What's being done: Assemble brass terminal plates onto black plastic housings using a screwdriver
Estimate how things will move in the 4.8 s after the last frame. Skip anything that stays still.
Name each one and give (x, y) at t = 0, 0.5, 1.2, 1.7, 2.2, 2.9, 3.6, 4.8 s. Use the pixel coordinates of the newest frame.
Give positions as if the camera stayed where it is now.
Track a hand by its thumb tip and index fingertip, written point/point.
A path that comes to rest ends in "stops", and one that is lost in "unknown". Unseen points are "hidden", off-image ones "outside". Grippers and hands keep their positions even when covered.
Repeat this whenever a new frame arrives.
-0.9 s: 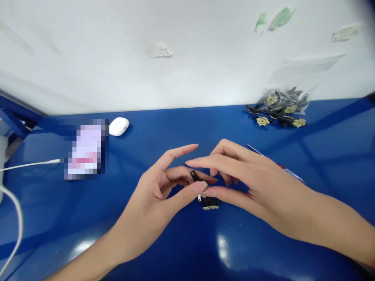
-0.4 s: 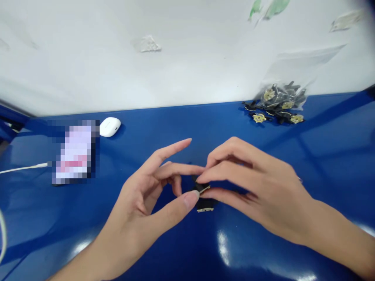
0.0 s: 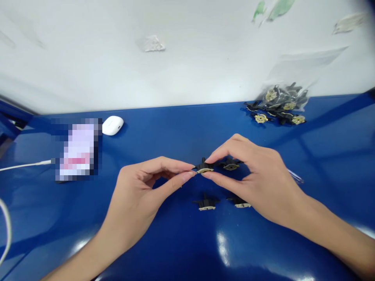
left hand: (195, 174)/(196, 171) (192, 170)/(191, 168) (190, 174)/(193, 168) (193, 174)/(195, 167) (194, 174)/(196, 168) (192, 175)/(195, 167) (190, 174)/(195, 166) (202, 173)/(205, 167)
right hand: (206, 171)/(209, 166) (206, 169)/(212, 167) (226, 169)/(224, 159) (235, 164)/(232, 165) (234, 166)/(230, 167) (233, 169)/(228, 168) stops

